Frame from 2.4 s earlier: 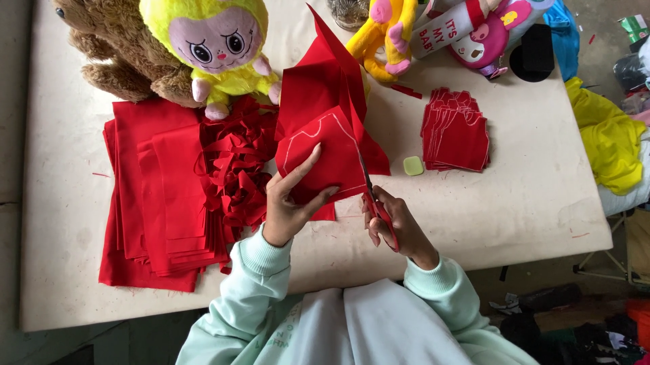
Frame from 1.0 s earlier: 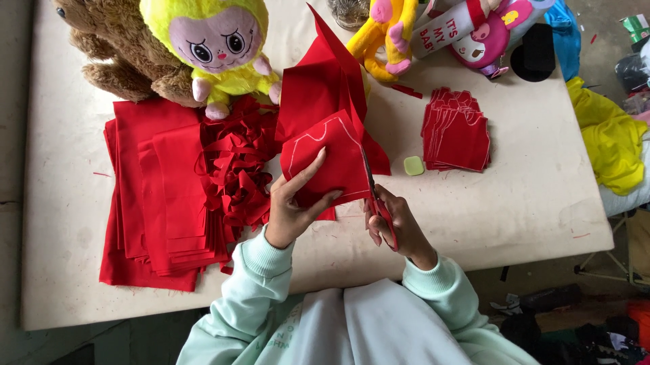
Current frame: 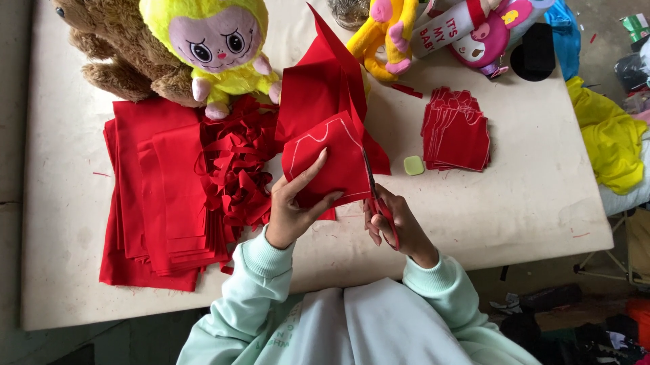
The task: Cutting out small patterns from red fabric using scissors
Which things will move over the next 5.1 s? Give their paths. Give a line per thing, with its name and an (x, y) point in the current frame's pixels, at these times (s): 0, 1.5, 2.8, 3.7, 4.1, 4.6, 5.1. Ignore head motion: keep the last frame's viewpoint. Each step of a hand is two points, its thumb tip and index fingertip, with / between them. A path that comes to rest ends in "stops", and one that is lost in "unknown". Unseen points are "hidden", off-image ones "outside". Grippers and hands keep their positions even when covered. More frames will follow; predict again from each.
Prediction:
left hand: (340, 193)/(324, 152) (334, 188)/(324, 153) (329, 193)/(320, 155) (326, 196)/(322, 156) stops
right hand: (372, 221)/(362, 213) (371, 219)/(366, 216) (377, 227)/(373, 216) (390, 231)/(378, 219) stops

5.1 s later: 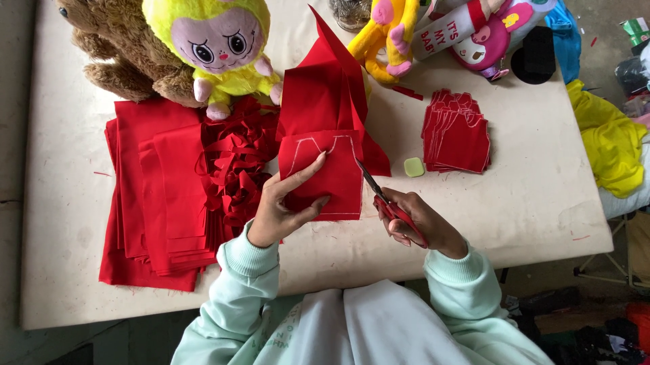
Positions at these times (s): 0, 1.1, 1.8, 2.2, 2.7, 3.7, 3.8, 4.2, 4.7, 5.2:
left hand: (330, 198)/(326, 157) (332, 200)/(329, 158) (335, 201)/(331, 159) (335, 197)/(329, 159) (337, 197)/(330, 156) (338, 198)/(331, 157) (338, 199)/(331, 156) (340, 201)/(333, 160) stops
right hand: (390, 230)/(382, 221) (385, 224)/(377, 218) (381, 221)/(371, 218) (383, 221)/(363, 216) (380, 218)/(363, 217) (374, 213)/(361, 214) (375, 216)/(360, 214) (379, 214)/(358, 209) (384, 217)/(356, 208) (376, 215)/(355, 202)

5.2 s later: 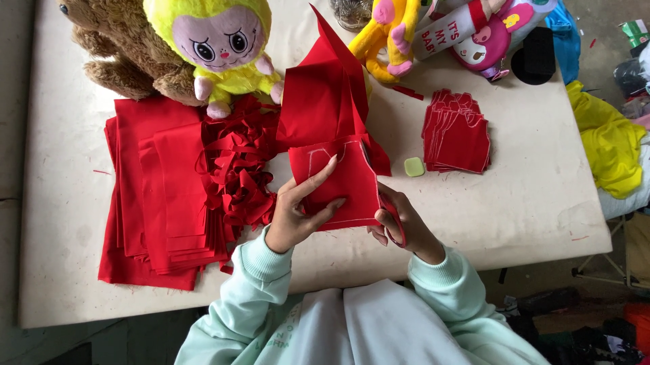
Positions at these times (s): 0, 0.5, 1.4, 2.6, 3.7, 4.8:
left hand: (343, 201)/(335, 158) (342, 201)/(335, 158) (340, 203)/(336, 161) (324, 180)/(317, 160) (316, 181)/(309, 159) (311, 180)/(307, 158)
right hand: (376, 214)/(355, 202) (387, 214)/(358, 203) (382, 213)/(356, 205) (374, 208)/(366, 211) (385, 229)/(365, 220) (380, 228)/(372, 222)

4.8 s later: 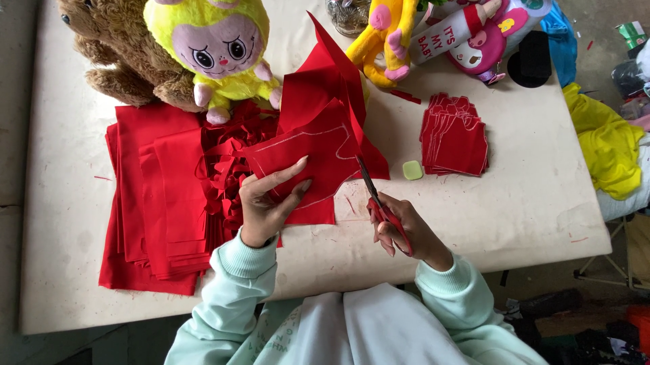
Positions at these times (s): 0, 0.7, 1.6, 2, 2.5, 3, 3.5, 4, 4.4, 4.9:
left hand: (310, 184)/(306, 163) (303, 173)/(293, 147) (311, 177)/(289, 159) (310, 175)/(301, 152) (325, 177)/(287, 139) (328, 185)/(288, 143) (330, 187)/(286, 148) (332, 188)/(283, 153) stops
right hand: (379, 231)/(371, 226) (371, 220)/(367, 224) (356, 207)/(356, 214) (345, 222)/(348, 222) (359, 238)/(350, 235) (368, 238)/(352, 234) (366, 235)/(343, 234) (366, 233)/(335, 225) (363, 232)/(334, 218) (361, 234)/(344, 230)

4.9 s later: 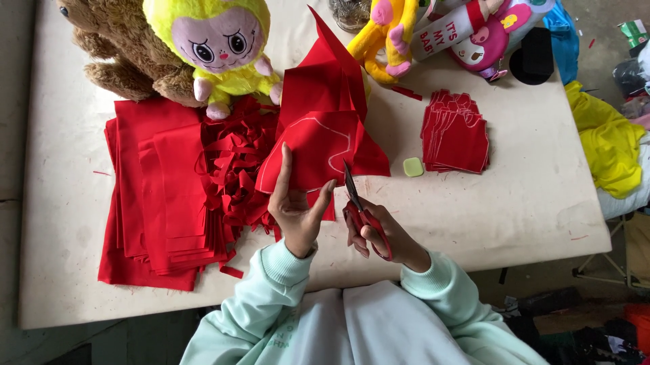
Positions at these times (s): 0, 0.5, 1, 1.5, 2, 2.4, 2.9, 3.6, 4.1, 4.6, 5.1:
left hand: (333, 186)/(282, 152) (333, 190)/(298, 141) (332, 188)/(299, 138) (333, 186)/(298, 134) (337, 189)/(303, 133) (335, 187)/(299, 132) (338, 190)/(305, 134) (340, 189)/(303, 135) (329, 183)/(299, 142) (333, 182)/(303, 139) (334, 183)/(304, 141)
right hand: (360, 230)/(343, 226) (373, 240)/(366, 231) (373, 237)/(365, 231) (374, 238)/(367, 235) (374, 239)/(363, 231) (373, 238)/(365, 233) (372, 239)/(361, 231) (370, 236)/(354, 228) (365, 233)/(355, 230) (369, 235)/(354, 229) (370, 235)/(352, 229)

